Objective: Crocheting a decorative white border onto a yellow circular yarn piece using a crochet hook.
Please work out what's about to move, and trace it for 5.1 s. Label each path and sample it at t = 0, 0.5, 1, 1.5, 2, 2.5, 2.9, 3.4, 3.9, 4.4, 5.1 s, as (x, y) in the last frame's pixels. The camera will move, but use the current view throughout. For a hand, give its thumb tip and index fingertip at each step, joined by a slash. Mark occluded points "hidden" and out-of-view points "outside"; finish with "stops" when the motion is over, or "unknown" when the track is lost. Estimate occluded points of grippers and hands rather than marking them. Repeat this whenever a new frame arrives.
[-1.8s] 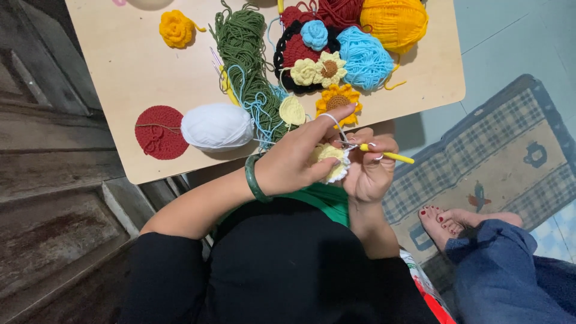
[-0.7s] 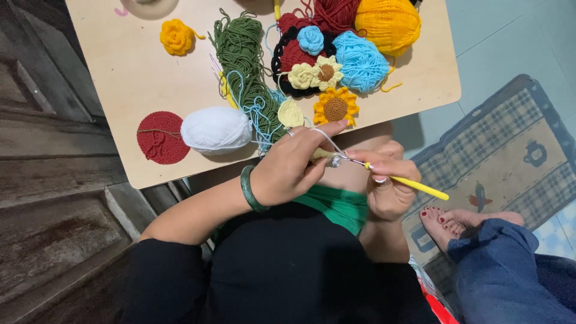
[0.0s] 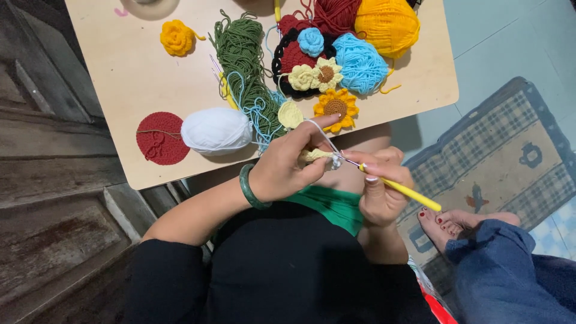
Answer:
yellow-handled crochet hook: (387, 181) (367, 190) (364, 185) (378, 179) (379, 162) (378, 165) (368, 167) (364, 144) (366, 146) (368, 145) (359, 149)
yellow crochet circle with white border: (320, 157) (322, 155) (330, 164) (321, 163) (316, 155) (320, 147) (316, 126) (321, 162) (322, 166) (324, 165) (321, 181)
left hand: (327, 156)/(338, 116) (327, 155)/(330, 110) (341, 164)/(334, 104) (328, 159)/(333, 102) (328, 148)/(339, 100) (321, 134)/(312, 122) (329, 152)/(323, 148) (316, 159)/(318, 125) (300, 142)/(304, 146) (290, 143)/(302, 140) (309, 155)/(319, 154)
right hand: (371, 176)/(362, 171) (349, 183)/(346, 176) (350, 181)/(350, 176) (373, 184)/(362, 171) (382, 165)/(369, 159) (378, 169)/(364, 162) (368, 168)/(357, 162) (368, 146)/(359, 146) (373, 146)/(364, 149) (375, 144)/(367, 147) (363, 150)/(355, 154)

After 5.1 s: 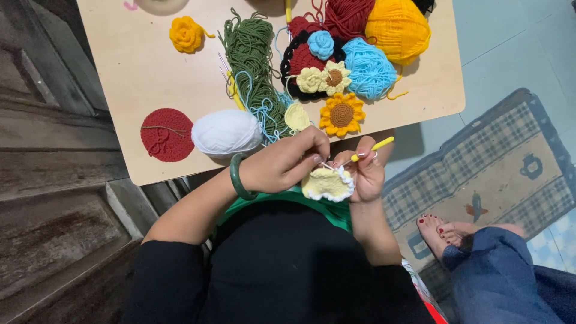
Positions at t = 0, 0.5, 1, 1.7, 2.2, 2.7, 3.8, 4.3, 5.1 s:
yellow-handled crochet hook: (366, 152) (365, 154) (379, 162) (379, 175) (379, 169) (375, 167) (379, 173) (379, 173) (370, 177)
yellow crochet circle with white border: (328, 183) (325, 183) (331, 174) (331, 165) (327, 162) (324, 163) (311, 168) (310, 172) (327, 158)
left hand: (318, 156)/(328, 155) (314, 156)/(317, 163) (337, 167)/(350, 142) (343, 158)/(350, 127) (344, 160)/(350, 124) (338, 162)/(348, 119) (324, 171)/(355, 135) (320, 171)/(354, 142) (338, 161)/(352, 117)
right hand: (370, 153)/(362, 157) (368, 155)/(360, 157) (383, 165)/(370, 161) (382, 180)/(371, 170) (387, 171)/(371, 168) (381, 168)/(369, 164) (376, 177)/(362, 170) (377, 177)/(361, 171) (360, 175)/(354, 165)

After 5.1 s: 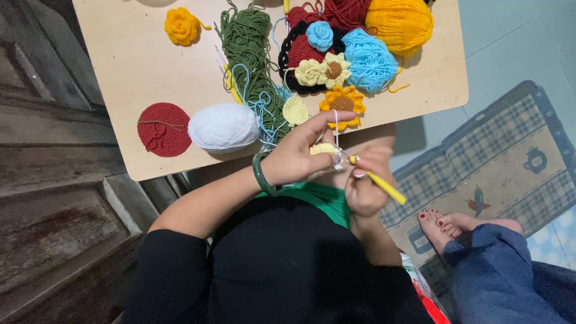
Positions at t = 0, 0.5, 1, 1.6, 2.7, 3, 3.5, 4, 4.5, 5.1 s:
yellow-handled crochet hook: (369, 174) (373, 175) (357, 175) (356, 174) (367, 169) (368, 171) (363, 170) (365, 166) (367, 172) (354, 167)
yellow crochet circle with white border: (325, 155) (339, 163) (337, 157) (327, 149) (311, 153) (307, 157) (321, 148) (327, 154) (304, 159) (332, 153)
left hand: (336, 157)/(351, 113) (356, 165)/(360, 112) (348, 155)/(361, 124) (341, 147)/(354, 98) (325, 154)/(348, 101) (320, 155)/(348, 110) (335, 158)/(359, 109) (342, 155)/(364, 104) (314, 154)/(351, 119) (335, 154)/(358, 105)
right hand: (359, 171)/(353, 162) (371, 175)/(373, 175) (348, 167)/(351, 162) (347, 176)/(344, 162) (364, 176)/(361, 167) (368, 181)/(362, 169) (356, 169)/(353, 158) (362, 172)/(363, 167) (367, 180)/(362, 173) (345, 163)/(348, 162)

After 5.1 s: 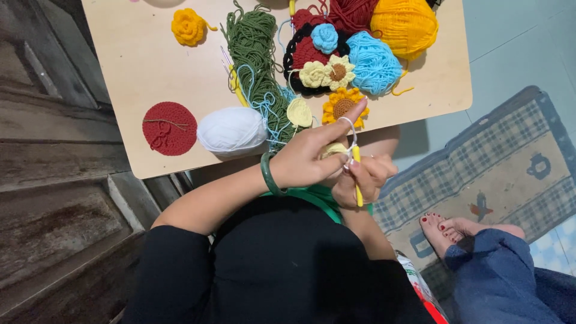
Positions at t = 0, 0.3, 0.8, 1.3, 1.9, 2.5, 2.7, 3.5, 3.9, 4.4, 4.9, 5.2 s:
yellow-handled crochet hook: (357, 169) (367, 176) (370, 174) (367, 159) (375, 157) (371, 157) (378, 144) (369, 139) stops
yellow crochet circle with white border: (336, 155) (326, 165) (306, 161) (316, 157) (331, 159) (332, 156) (335, 147) (322, 143) (331, 146) (334, 151) (328, 149) (327, 146)
left hand: (339, 156)/(362, 107) (337, 169)/(373, 120) (315, 156)/(355, 118) (322, 149)/(364, 120) (341, 157)/(360, 118) (341, 151)/(354, 121) (337, 150)/(346, 125) (330, 133)/(332, 97) (332, 129)/(338, 107) (336, 141)/(336, 102) (342, 151)/(333, 98) (339, 148)/(330, 95)
right hand: (348, 165)/(351, 164) (361, 180)/(361, 174) (371, 181)/(365, 176) (375, 162)/(371, 151) (370, 159)/(372, 155) (366, 159)/(368, 155) (379, 147)/(377, 142) (364, 135)/(363, 129) (368, 142)/(367, 137) (369, 141)/(369, 137) (371, 144)/(370, 139) (375, 142)/(372, 135)

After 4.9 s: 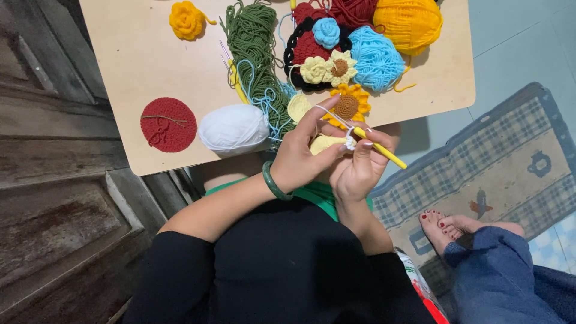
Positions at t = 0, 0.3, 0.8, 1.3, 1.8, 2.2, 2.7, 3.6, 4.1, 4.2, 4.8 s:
yellow-handled crochet hook: (373, 142) (374, 139) (376, 161) (389, 160) (389, 167) (372, 179) (372, 177) (373, 175) (383, 156) (382, 156) (388, 147)
left hand: (345, 148)/(337, 94) (342, 145)/(334, 91) (344, 147)/(345, 98) (340, 142)/(351, 95) (337, 142)/(354, 102) (336, 141)/(348, 104) (340, 148)/(347, 103) (355, 155)/(356, 87) (343, 143)/(348, 81) (339, 141)/(344, 79) (330, 135)/(350, 86)
right hand: (374, 141)/(372, 136) (378, 139)/(374, 132) (372, 156)/(371, 155) (389, 164)/(382, 156) (381, 166)/(374, 162) (362, 182)/(362, 170) (362, 182)/(360, 170) (364, 173)/(366, 171) (378, 160)/(376, 154) (374, 159)/(372, 155) (393, 150)/(386, 141)

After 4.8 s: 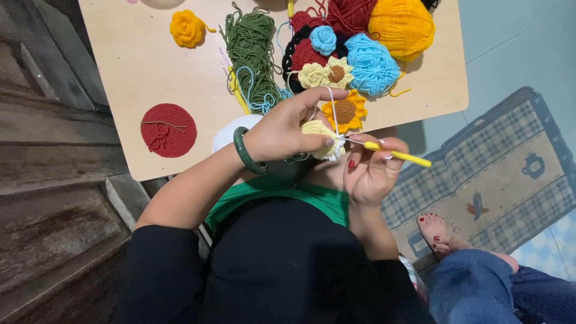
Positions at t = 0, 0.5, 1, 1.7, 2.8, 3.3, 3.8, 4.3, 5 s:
yellow-handled crochet hook: (386, 150) (379, 156) (406, 120) (559, 161) (361, 125) (371, 129) (382, 162) (373, 173) (366, 155)
yellow crochet circle with white border: (324, 140) (321, 139) (346, 110) hidden (331, 166) (334, 168) (322, 154) (320, 159) (321, 160)
white yarn ball: (234, 133) (234, 133) (251, 132) (178, 51) (198, 39) stops
left hand: (330, 139)/(349, 91) (328, 139)/(343, 110) (241, 157)/(262, 100) (196, 66)/(159, 18) (312, 145)/(321, 133) (305, 142)/(311, 155) (335, 151)/(344, 118) (337, 149)/(338, 115) (336, 148)/(343, 103)
right hand: (390, 153)/(384, 145) (367, 154)/(359, 148) (402, 114)/(395, 107) outside (360, 129)/(352, 133) (370, 134)/(360, 137) (372, 163)/(361, 152) (362, 172)/(355, 164) (360, 154)/(357, 145)

